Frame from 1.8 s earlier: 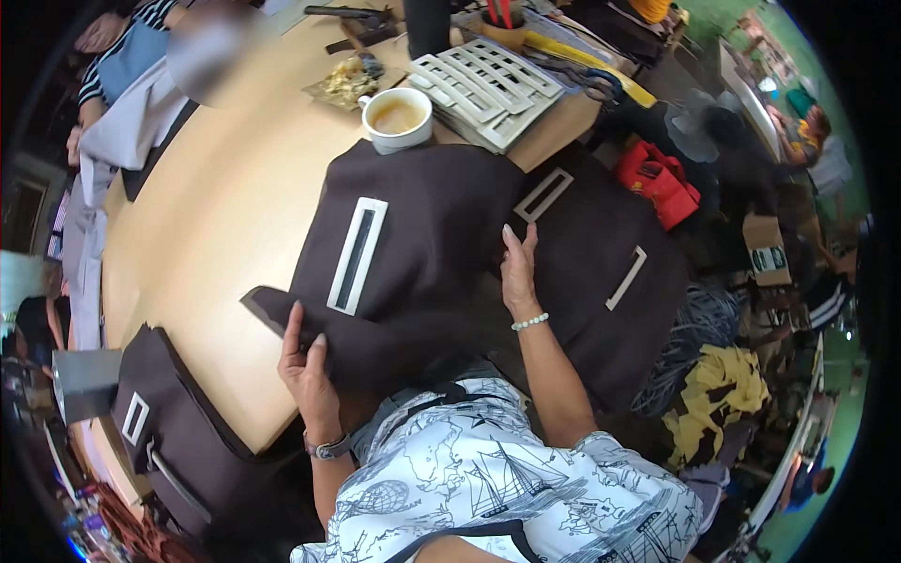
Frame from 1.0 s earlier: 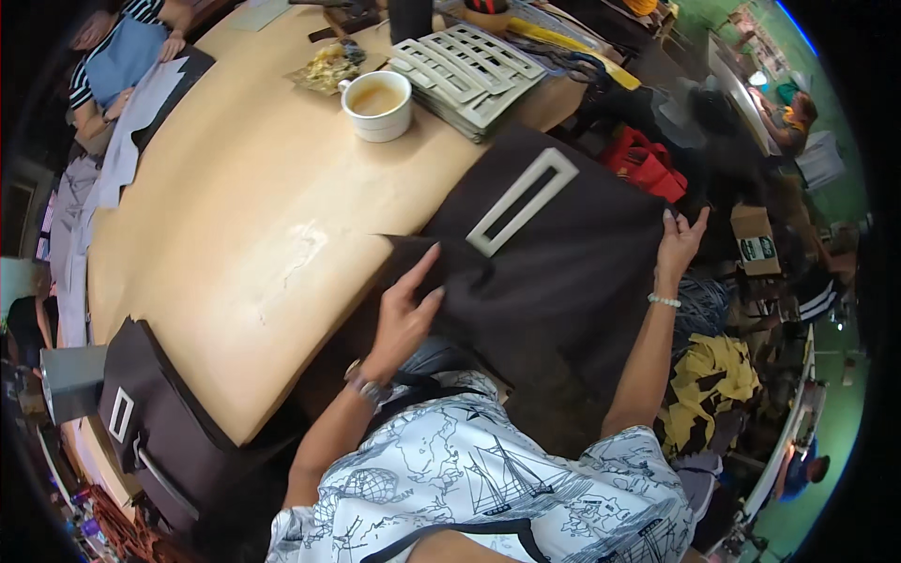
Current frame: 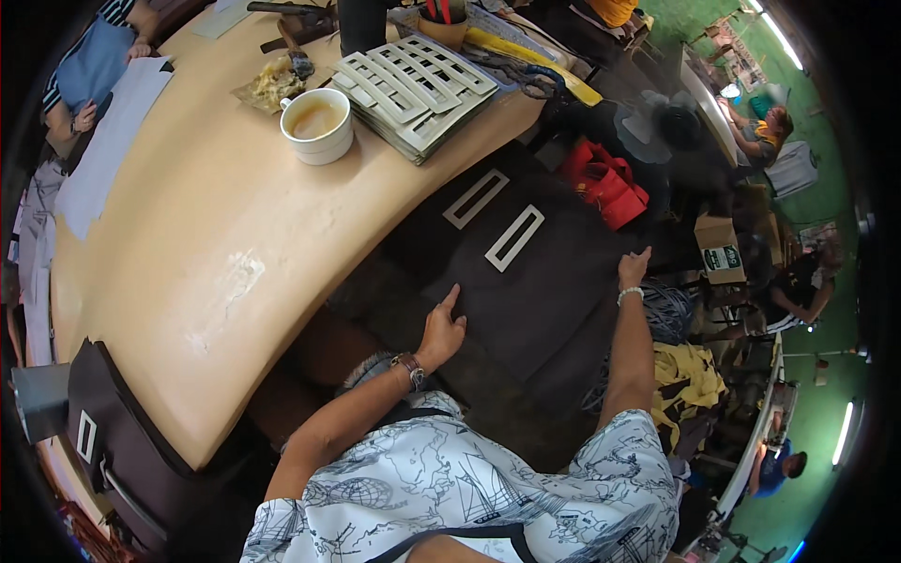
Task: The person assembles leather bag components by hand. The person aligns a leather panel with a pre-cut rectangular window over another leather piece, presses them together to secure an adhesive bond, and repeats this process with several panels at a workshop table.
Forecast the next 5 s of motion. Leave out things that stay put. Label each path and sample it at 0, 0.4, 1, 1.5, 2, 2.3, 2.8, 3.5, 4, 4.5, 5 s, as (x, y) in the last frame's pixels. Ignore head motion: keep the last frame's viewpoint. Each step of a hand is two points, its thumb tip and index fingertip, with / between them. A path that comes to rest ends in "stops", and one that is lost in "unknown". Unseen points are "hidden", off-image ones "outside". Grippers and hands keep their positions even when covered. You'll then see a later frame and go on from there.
dark brown leather panel with white window: (538, 289) (540, 287) (412, 347) stops
dark brown leather panel with white window: (127, 450) (127, 450) (127, 450) (125, 458) (124, 462) (135, 455) (146, 403) (242, 341) (269, 333) stops
metal hammer: (127, 500) (127, 500) (127, 500) (127, 500) (127, 500) (123, 489) (107, 487) (130, 500) stops
left hand: (460, 316)/(454, 283) (466, 310)/(464, 281) (289, 337)/(275, 309) (151, 431)/(140, 435) (131, 447)/(131, 445) (132, 486)/(116, 486) (108, 479)/(94, 483) (251, 402)/(217, 386) (235, 376)/(187, 351) (240, 379)/(189, 355) unknown
right hand: (627, 257)/(650, 246) (613, 260)/(646, 263) (401, 204)/(433, 157) (143, 379)/(118, 338) (118, 422)/(110, 362) (112, 403)/(99, 351) (149, 289)/(158, 225) (355, 193)/(348, 134) (320, 142)/(360, 113) (364, 169)/(343, 165) (314, 263)/(275, 243)

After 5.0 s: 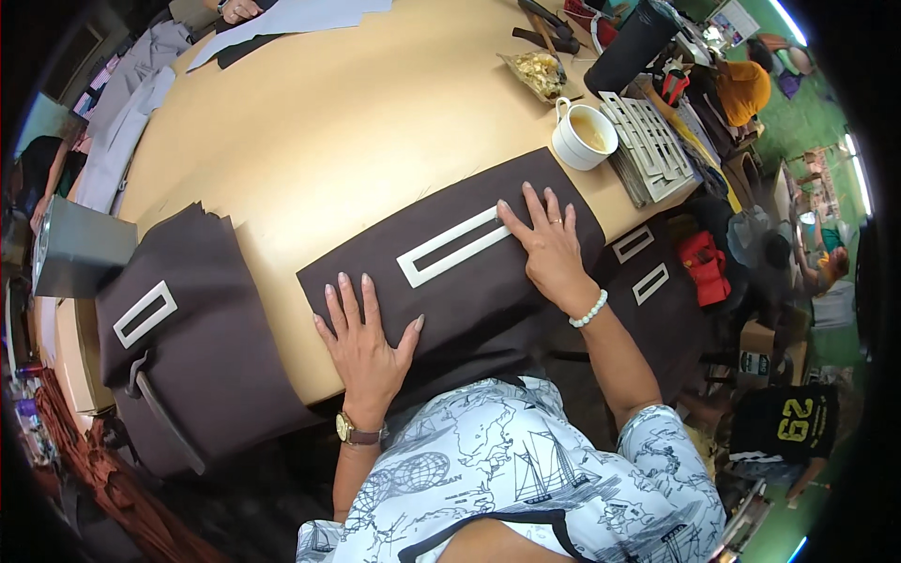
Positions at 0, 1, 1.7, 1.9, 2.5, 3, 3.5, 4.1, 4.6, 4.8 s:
dark brown leather panel with white window: (465, 289) (458, 290) (452, 291) (454, 293) (467, 297) (438, 279) (333, 13) (413, 200) (403, 201) (395, 187)

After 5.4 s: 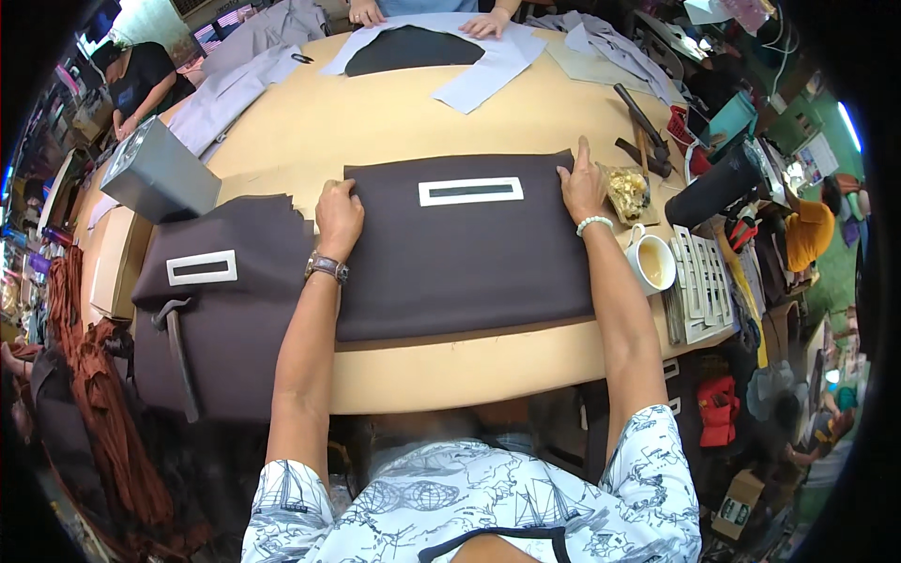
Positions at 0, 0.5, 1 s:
dark brown leather panel with white window: (462, 246) (478, 258) (478, 261)
left hand: (353, 198)/(351, 182) (443, 373)/(438, 326) (354, 356)/(343, 335)
right hand: (561, 171)/(584, 140) (437, 367)/(466, 315) (600, 313)/(641, 294)

